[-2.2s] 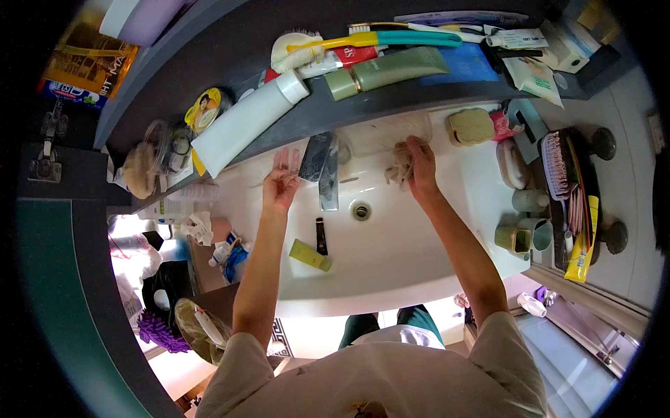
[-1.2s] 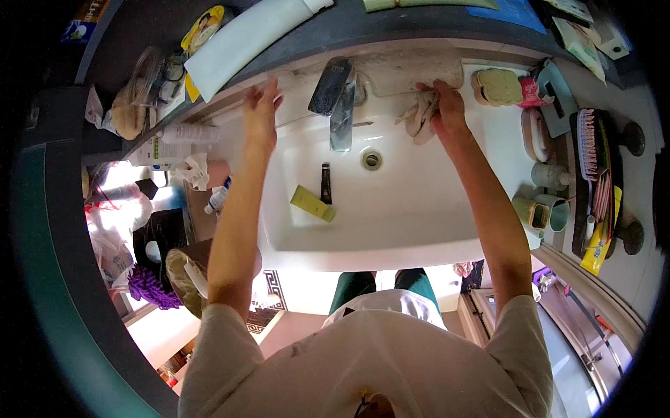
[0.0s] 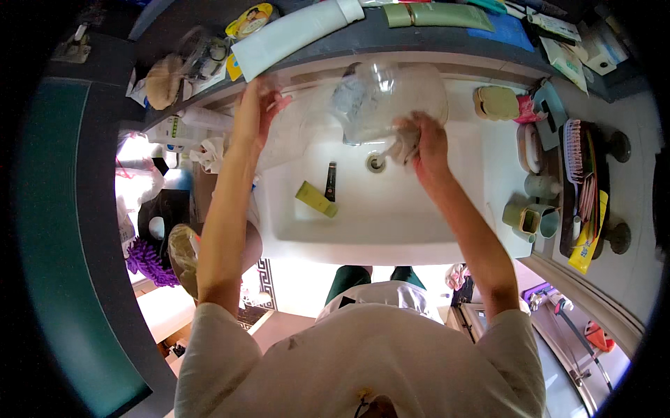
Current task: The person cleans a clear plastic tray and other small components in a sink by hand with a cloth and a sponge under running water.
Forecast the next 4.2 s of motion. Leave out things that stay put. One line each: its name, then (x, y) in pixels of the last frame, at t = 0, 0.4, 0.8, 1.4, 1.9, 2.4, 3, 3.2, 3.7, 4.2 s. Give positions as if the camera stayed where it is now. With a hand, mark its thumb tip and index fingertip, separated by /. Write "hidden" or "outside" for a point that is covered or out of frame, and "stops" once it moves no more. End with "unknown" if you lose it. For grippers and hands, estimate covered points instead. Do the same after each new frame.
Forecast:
clear plastic tray: (356, 102) (374, 193) (381, 193) (384, 200) (381, 205) (377, 210) (373, 209) (374, 211) (375, 198) (380, 194)
gray cleaning cloth: (404, 142) (419, 229) (436, 231) (438, 237) (442, 239) (443, 241) (440, 242) (441, 237) (445, 233) (449, 228)
left hand: (267, 81)/(271, 79) (323, 206)/(307, 174) (285, 207)/(302, 200) (280, 184)/(296, 188) (260, 182)/(278, 182) (267, 183)/(281, 183) (278, 193)/(285, 190) (279, 184)/(285, 186) (265, 179)/(273, 182) (283, 222)/(277, 191)
right hand: (420, 114)/(411, 111) (441, 205)/(436, 200) (455, 213)/(449, 208) (460, 215)/(453, 212) (463, 223)/(458, 217) (463, 224)/(459, 217) (465, 215)/(458, 214) (465, 211)/(458, 210) (468, 208)/(462, 208) (477, 214)/(472, 199)

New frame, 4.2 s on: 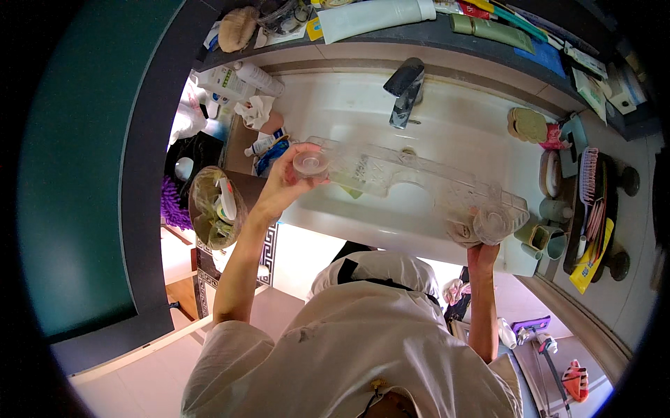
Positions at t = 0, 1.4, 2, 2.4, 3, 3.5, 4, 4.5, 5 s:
clear plastic tray: (412, 178) (406, 192) (415, 182) (418, 181) (423, 177) (426, 170) (426, 168) (424, 169) (410, 176)
gray cleaning cloth: (465, 229) (464, 229) (468, 228) (465, 229) (468, 223) (466, 220) (466, 215) (462, 208) (455, 211)
left hand: (319, 180)/(321, 150) (317, 139)/(316, 148) (334, 170)/(324, 155) (322, 159)/(317, 161) (324, 165)/(315, 158) (312, 153)/(314, 147) (325, 168)/(319, 151) (331, 176)/(327, 155) (323, 152)/(327, 154)
right hand: (493, 220)/(491, 207) (496, 212)/(487, 206) (498, 210)/(490, 205) (496, 211)/(488, 206) (497, 204)/(490, 199) (495, 201)/(489, 195) (496, 196)/(488, 191) (490, 191)/(486, 187) (472, 194)/(470, 190)

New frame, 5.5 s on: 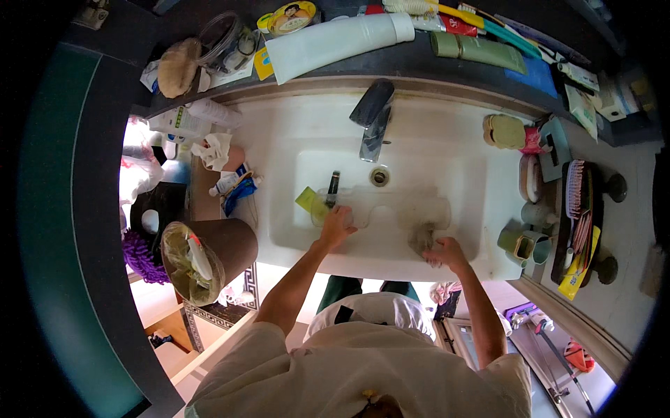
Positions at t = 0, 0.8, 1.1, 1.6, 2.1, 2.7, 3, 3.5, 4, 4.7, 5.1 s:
clear plastic tray: (387, 206) (399, 194) stops
gray cleaning cloth: (423, 239) (363, 173) (359, 177) (348, 183) (368, 181) (362, 182) (357, 182) (410, 177) (420, 111) (360, 192) (348, 177)
left hand: (355, 226)/(350, 206) (335, 106)/(344, 103) (353, 169)/(361, 166) (356, 176)/(360, 169) (364, 174)/(372, 172) (358, 175)/(366, 169) (359, 170)/(368, 166) (360, 178)/(368, 176) (350, 179)/(356, 175) (363, 165)/(373, 160) (362, 164)/(363, 159)
right hand: (427, 245)/(429, 245) (379, 155)/(367, 151) (369, 168)/(368, 166) (358, 187)/(365, 179) (370, 168)/(379, 150) (367, 165)/(366, 164) (367, 159)/(366, 165) (424, 181)/(423, 167) (414, 125)/(415, 114) (374, 148)/(373, 123) (366, 159)/(361, 142)

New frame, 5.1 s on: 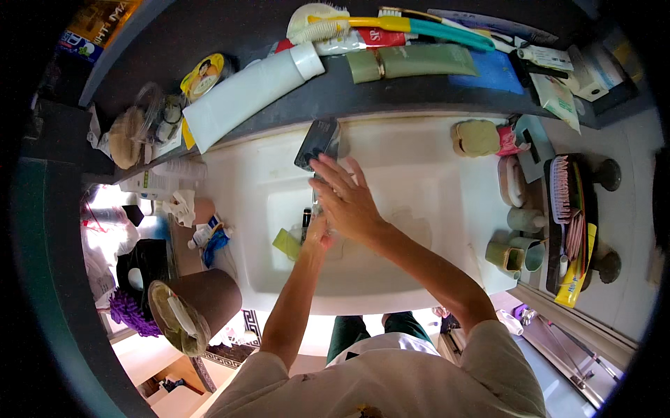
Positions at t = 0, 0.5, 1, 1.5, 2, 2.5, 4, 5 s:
gray cleaning cloth: (317, 214) (324, 212) (231, 169) (335, 99) (299, 116) (234, 138) hidden (410, 131)
left hand: (329, 200)/(331, 193) (319, 195)/(323, 199) (196, 142)/(195, 138) (324, 59)/(327, 50) (289, 100)/(296, 100) (201, 135)/(199, 131) (401, 80)/(396, 72) (404, 115)/(401, 122)
right hand: (325, 199)/(317, 182) (450, 201)/(448, 188) (466, 199)/(462, 188) (464, 202)/(463, 192) (467, 200)/(463, 194) (459, 200)/(455, 192) (463, 203)/(462, 198) (459, 203)/(458, 200)

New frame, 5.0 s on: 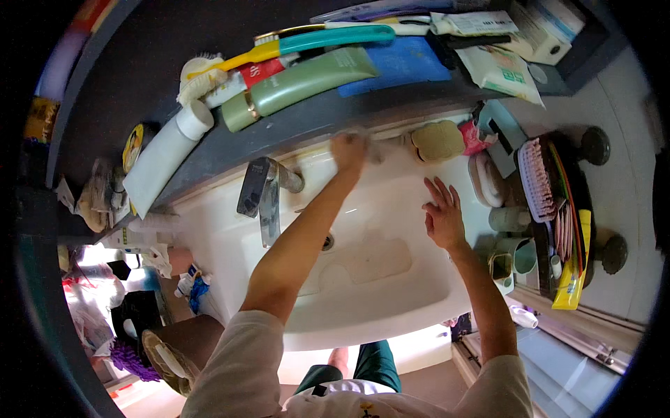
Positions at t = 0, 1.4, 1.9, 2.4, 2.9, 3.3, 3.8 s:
gray cleaning cloth: (366, 148) (362, 156) (363, 158) (366, 187) (326, 163) (317, 157) hidden
left hand: (356, 134)/(355, 141) (377, 169)/(381, 161) (396, 163)/(398, 155) (386, 206)/(392, 197) (324, 253)/(325, 242) (287, 173)/(289, 156) (279, 171)/(277, 158)
right hand: (432, 213)/(430, 211) (433, 211)/(430, 209) (434, 212)/(430, 208) (432, 211)/(426, 201) (347, 157)/(342, 145) (342, 168)/(326, 155) (338, 174)/(319, 162)

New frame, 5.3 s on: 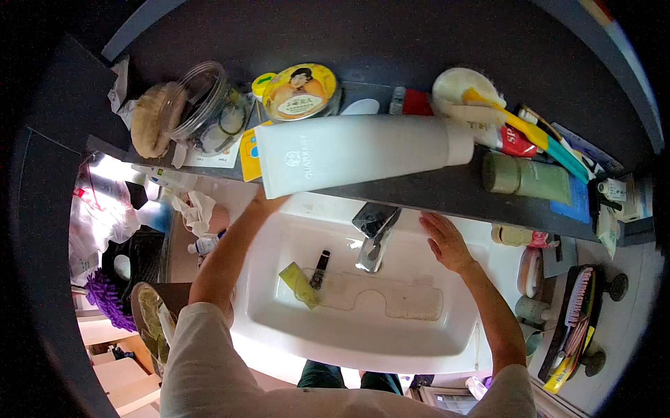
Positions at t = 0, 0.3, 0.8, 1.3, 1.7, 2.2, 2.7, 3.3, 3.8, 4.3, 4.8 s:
gray cleaning cloth: hidden hidden (324, 190) (330, 190) (335, 189) hidden hidden (311, 196) (317, 193) (273, 196) (378, 229)
left hand: (295, 179)/(297, 163) (288, 180)/(282, 167) (317, 170)/(317, 164) (340, 163)/(330, 155) (311, 158)/(309, 151) (324, 162)/(317, 149) (361, 182)/(366, 172) (289, 167)/(280, 158) (347, 210)/(345, 204) (272, 188)/(264, 180) (377, 227)/(375, 219)
right hand: (434, 238)/(425, 220) (449, 232)/(443, 213) (450, 228)/(446, 209) (447, 231)/(444, 211) (448, 229)/(444, 210) (446, 228)/(444, 210) (443, 227)/(441, 208) (441, 229)/(440, 210) (443, 229)/(443, 210) (440, 233)/(441, 216) (438, 228)/(438, 210)

